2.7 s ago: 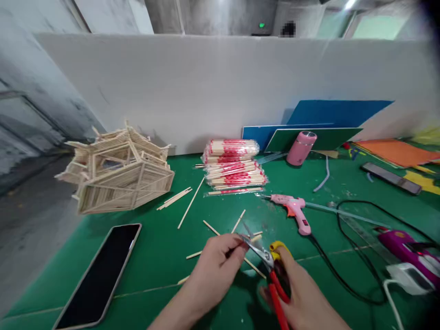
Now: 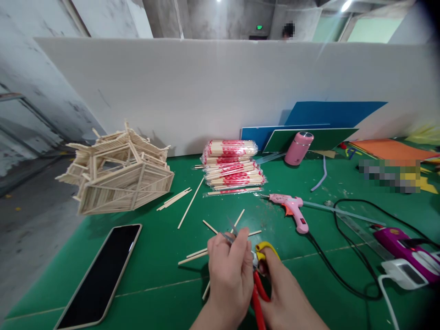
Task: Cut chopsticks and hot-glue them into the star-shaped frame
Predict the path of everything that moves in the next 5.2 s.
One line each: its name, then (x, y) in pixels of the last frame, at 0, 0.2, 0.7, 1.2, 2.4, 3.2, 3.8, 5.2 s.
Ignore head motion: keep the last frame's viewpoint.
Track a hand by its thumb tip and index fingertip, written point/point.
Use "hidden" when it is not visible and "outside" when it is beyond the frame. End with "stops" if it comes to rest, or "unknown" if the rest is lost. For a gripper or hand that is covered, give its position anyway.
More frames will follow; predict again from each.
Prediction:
red and yellow scissors: (256, 266) (263, 268) (275, 275) (270, 275) hidden (271, 237) (283, 233) (280, 235)
long wooden chopstick: (203, 255) (206, 253) (213, 257) (210, 258) (218, 244) (228, 242) (179, 257) (163, 257)
left hand: (244, 247)/(249, 228) (252, 249)/(257, 234) (262, 256)/(267, 239) (257, 254)/(261, 236) (284, 246)/(286, 232) (275, 240)/(278, 228) (232, 232)/(238, 242) (207, 235)/(207, 235)
right hand: (251, 286)/(254, 266) (252, 291)/(256, 255) (264, 293)/(268, 257) (260, 294)/(259, 272) unknown

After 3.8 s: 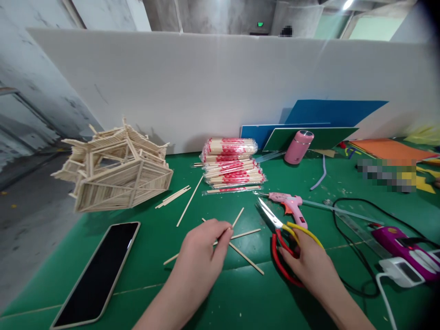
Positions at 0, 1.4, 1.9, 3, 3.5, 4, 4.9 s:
pink hot glue gun: (289, 204) (289, 204) (289, 204) (289, 204) (274, 213) (271, 244) (271, 248)
long wooden chopstick: (177, 257) (161, 256) (165, 260) stops
short chopstick piece: hidden (243, 245) (230, 260) (229, 269) (230, 269) (228, 267) (221, 260)
left hand: (231, 231)/(237, 241) (206, 234)/(206, 234) (226, 265)/(231, 269) (223, 273)/(230, 271) (224, 273)/(230, 271) (222, 270)/(229, 267) (218, 260)/(221, 265)
right hand: (284, 245)/(287, 229) (246, 247)/(245, 248) (237, 256)/(235, 257) (295, 218)/(298, 215) (282, 232)/(279, 232) (274, 270)/(267, 255) (274, 273)/(269, 268)

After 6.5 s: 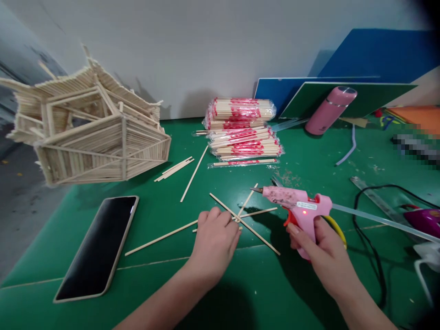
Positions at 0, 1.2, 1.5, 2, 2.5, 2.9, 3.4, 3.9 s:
red and yellow scissors: (330, 224) (330, 224) (330, 224) (330, 224) (330, 224) (330, 224) (301, 215) (317, 213)
pink hot glue gun: hidden (292, 204) (277, 210) (278, 210) (323, 183) (319, 184) (323, 187) (323, 187)
short chopstick piece: (239, 228) (241, 224) (241, 224) (239, 225) (241, 224) (241, 224) (241, 225) (247, 247)
left hand: (238, 227)/(235, 236) (238, 225)/(240, 229) (238, 225)/(239, 230) (238, 227)/(237, 227) (238, 225)/(240, 228) (238, 226)/(239, 230) (236, 228)/(239, 231) (244, 247)/(246, 254)

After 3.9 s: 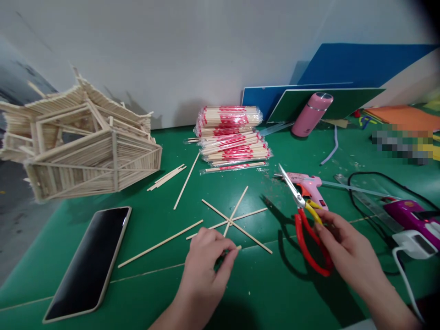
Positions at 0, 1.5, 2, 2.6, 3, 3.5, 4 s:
red and yellow scissors: (304, 211) (270, 241) (270, 247) (262, 246) (267, 243) (273, 254) (274, 256)
short chopstick piece: (238, 248) (247, 244) (257, 251) (249, 253) (225, 222) (231, 226) (232, 230)
left hand: (235, 249)/(238, 256) (250, 247)/(249, 253) (256, 251)/(252, 260) (253, 253)/(248, 258) (227, 225)/(228, 227) (231, 232)/(232, 229) (232, 234)/(233, 229)
right hand: (315, 226)/(311, 215) (251, 254)/(260, 228) (252, 262)/(259, 236) (247, 262)/(254, 235) (270, 266)/(268, 236) (274, 279)/(271, 238) (274, 276)/(272, 247)

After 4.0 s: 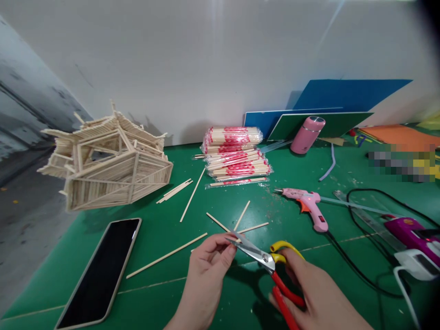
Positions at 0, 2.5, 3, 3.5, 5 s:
red and yellow scissors: (274, 267) hidden hidden hidden (289, 290)
short chopstick piece: (235, 241) hidden hidden hidden (253, 260)
left hand: (236, 245)/(236, 241) (243, 253)/(251, 266) (250, 259)/(259, 273) (253, 258)/(262, 266) (259, 265)/(263, 284)

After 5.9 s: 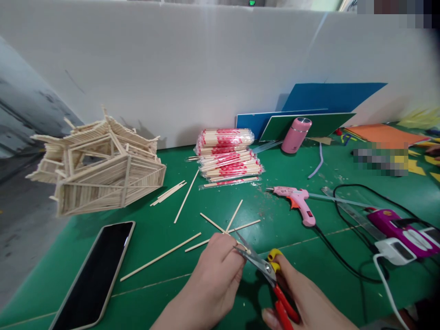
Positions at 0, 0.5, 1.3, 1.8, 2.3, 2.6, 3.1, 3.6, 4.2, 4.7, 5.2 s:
red and yellow scissors: (272, 277) (276, 284) (279, 261) (279, 271) (279, 277) (278, 276) (279, 226) stops
pink hot glue gun: (296, 199) (296, 199) (296, 199) (296, 199) (296, 199) (296, 199) (296, 199) (296, 199) (291, 198) (298, 196) (289, 188)
short chopstick piece: (241, 247) (244, 255) (243, 249) (236, 247) (239, 252) (245, 259) (242, 288) (242, 265) (237, 266) hidden hidden
left hand: (240, 260)/(248, 273) (245, 261)/(255, 277) (244, 248)/(251, 270) (237, 250)/(243, 268) (238, 255)/(238, 274) (247, 261)/(244, 285) (241, 290)/(240, 306) (244, 263)/(243, 289) (237, 268)/(239, 274) (238, 285)/(240, 285) (238, 284)/(240, 279)
right hand: (269, 314)/(266, 275) (279, 317)/(271, 292) (268, 279)/(271, 267) (274, 290)/(275, 265) (274, 294)/(275, 277) (271, 285)/(276, 285) (285, 237)/(288, 226) (248, 271)/(237, 267) (292, 210)/(294, 198) (301, 204)/(307, 197) (290, 203)/(287, 199)

